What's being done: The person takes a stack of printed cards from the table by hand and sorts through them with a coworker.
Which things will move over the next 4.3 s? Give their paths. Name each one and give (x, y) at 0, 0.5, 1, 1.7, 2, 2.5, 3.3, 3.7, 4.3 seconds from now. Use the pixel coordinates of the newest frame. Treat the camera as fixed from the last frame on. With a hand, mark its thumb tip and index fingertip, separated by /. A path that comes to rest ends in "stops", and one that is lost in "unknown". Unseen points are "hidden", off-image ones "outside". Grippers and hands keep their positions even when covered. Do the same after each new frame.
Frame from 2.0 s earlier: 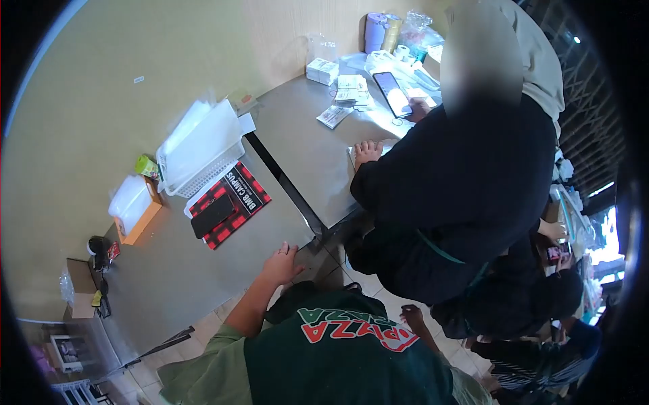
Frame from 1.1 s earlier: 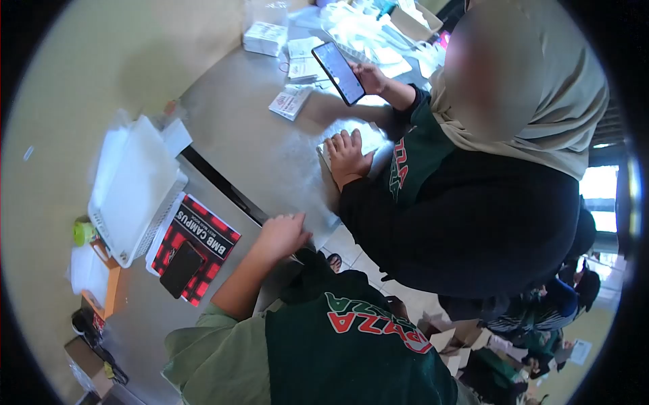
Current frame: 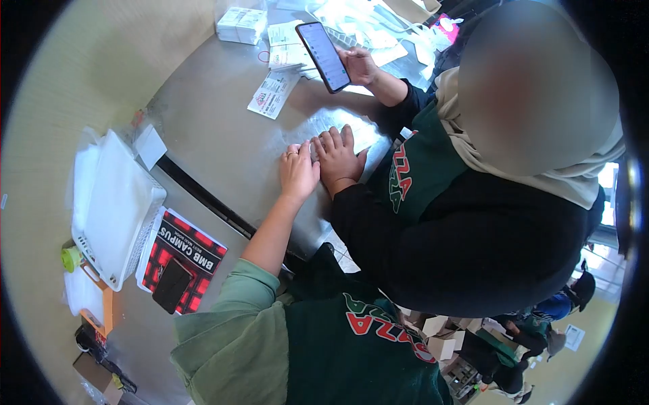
left hand: (316, 163)/(308, 143) (316, 162)/(310, 143) (315, 158)/(309, 142) (322, 162)/(311, 137) (312, 151)/(310, 135) (305, 167)/(312, 154) (295, 167)/(292, 160) (314, 173)/(289, 155) (316, 141)/(312, 136)
right hand: (372, 147)/(348, 123) (374, 148)/(350, 123) (372, 148)/(351, 124) (370, 148)/(348, 125) (373, 150)/(354, 129) (368, 150)/(347, 133) (307, 166)/(303, 160) (314, 150)/(307, 140) (309, 110)/(305, 104)

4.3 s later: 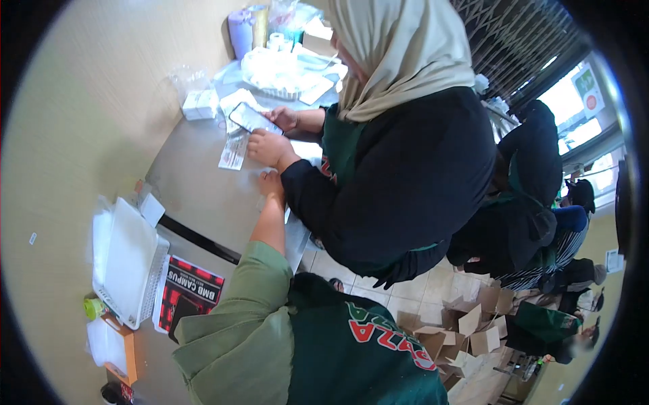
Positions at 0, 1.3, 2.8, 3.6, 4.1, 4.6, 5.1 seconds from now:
loose pile of printed cards: hidden (262, 212) (225, 195) stops
left hand: (277, 179)/(273, 176) (255, 214)/(254, 204) (240, 183)/(233, 175) (218, 157)/(214, 152) (211, 159)/(214, 153) (224, 157)/(225, 153) (232, 188)/(237, 186)
right hand: (256, 152)/(253, 149) (254, 153)/(254, 153) (251, 150)/(246, 147) (243, 140)/(235, 134) (227, 126)/(220, 121) (218, 124)/(209, 118) (199, 152)/(187, 146)

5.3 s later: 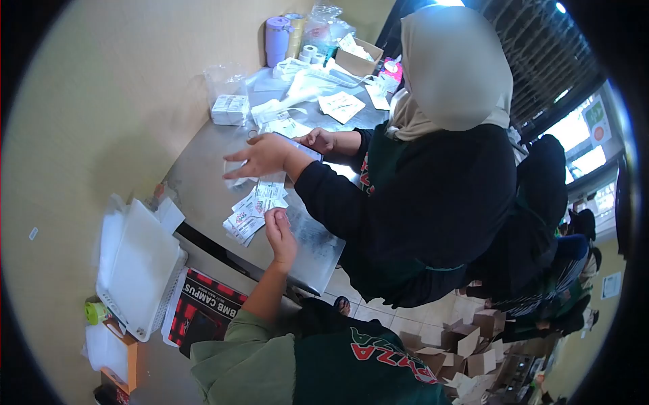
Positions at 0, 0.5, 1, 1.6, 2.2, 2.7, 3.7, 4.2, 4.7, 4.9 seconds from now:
thick stack of printed Beef pizza cards: hidden hidden hidden hidden hidden (518, 352) (344, 299) (295, 275) stops
left hand: (279, 212)/(284, 212) (379, 298)/(384, 296) (465, 373)/(466, 371) (513, 306)/(514, 300) (522, 270)/(517, 273) (488, 327)/(487, 325) outside outside outside outside
right hand: (261, 189)/(250, 178) (404, 348)/(405, 344) (428, 381)/(426, 379) (480, 339)/(479, 337) (508, 296)/(506, 294) (494, 291)/(492, 287) (326, 309)/(321, 296) (306, 264)/(303, 253) (312, 258)/(311, 247) (310, 258)/(309, 246)

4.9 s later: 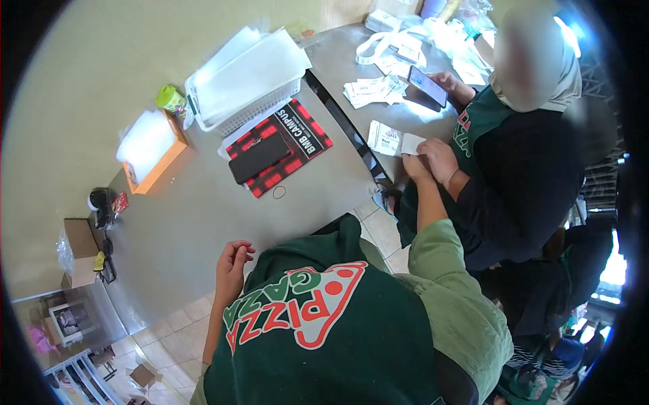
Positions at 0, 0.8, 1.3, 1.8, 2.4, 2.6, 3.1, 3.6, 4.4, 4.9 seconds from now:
thick stack of printed Beef pizza cards: (396, 141) (404, 135) (401, 159) (358, 181) (307, 182) (292, 188) (237, 204) (224, 204) (247, 187) (233, 232)
thin tan rubber band: (401, 143) hidden hidden (355, 187) (310, 195) (294, 208) (272, 243) hidden hidden hidden
left hand: (243, 248)/(250, 246) (264, 233)/(268, 230) (270, 225)/(274, 220) (335, 194)/(333, 182) (300, 163)/(327, 154) (272, 165)/(307, 153) (203, 207)/(235, 169) (186, 207)/(212, 168) (204, 184)/(245, 156) (214, 214)/(243, 191)
right hand: (402, 150)/(405, 143) (394, 151)/(389, 150) (384, 146)/(378, 139) (360, 189)/(357, 178) (340, 196)/(332, 179) (318, 203)/(311, 195) (303, 239)/(299, 233) (322, 239)/(316, 236) (252, 150)/(252, 148) (254, 185)/(255, 181)

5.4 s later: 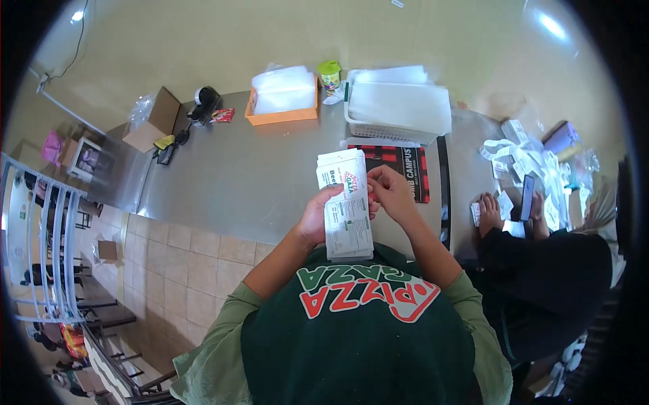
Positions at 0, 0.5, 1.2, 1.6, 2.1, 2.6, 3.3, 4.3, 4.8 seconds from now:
thick stack of printed Beef pizza cards: (346, 205) (336, 198) (352, 204) (357, 205) (359, 210) (360, 214) stops
small bunch of printed Beef pizza cards: hidden hidden (380, 207) (399, 203) (411, 208) (389, 219) (395, 215) (399, 204) (391, 206)
left hand: (340, 186)/(369, 187) (340, 193)/(348, 178) (351, 200)/(361, 189) (355, 199)/(364, 186) (357, 206)/(366, 195) (364, 208)/(370, 197) (364, 207)/(371, 196) (356, 206)/(366, 198) (362, 209)/(368, 199)
right hand: (367, 183)/(367, 180) (353, 195)/(361, 167) (382, 194)/(382, 187) (396, 199)/(401, 186) (419, 198)/(421, 190) (394, 210)/(394, 213) (396, 210)/(395, 206) (404, 206)/(408, 200) (386, 212)/(391, 208)

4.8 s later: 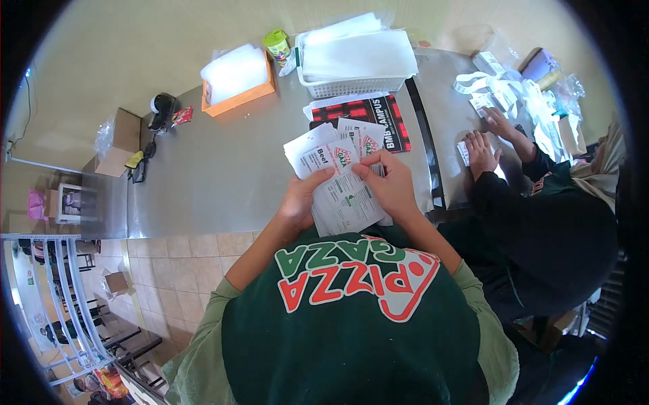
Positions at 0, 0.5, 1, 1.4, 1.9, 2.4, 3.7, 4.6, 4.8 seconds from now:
thick stack of printed Beef pizza cards: (332, 180) (333, 178) (332, 177) (338, 174) (339, 170) (356, 156) (333, 165) (329, 171) (325, 170)
small bunch of printed Beef pizza cards: (363, 162) (376, 158) (393, 153) (371, 156) (398, 152) (383, 143) (385, 152) (374, 156) (388, 153)
left hand: (330, 172)/(337, 159) (333, 172)/(339, 159) (331, 167)/(340, 158) (339, 164)/(343, 157) (339, 159)/(342, 147) (350, 151)/(354, 144) (336, 156)/(345, 147) (322, 162)/(329, 152) (318, 161)/(327, 151)
right hand: (359, 170)/(364, 164) (377, 168)/(377, 159) (403, 146)/(402, 133) (362, 171)/(369, 160) (400, 148)/(398, 136) (374, 154)/(381, 150) (391, 148)/(387, 136) (380, 148)/(376, 147) (395, 139)/(394, 131)

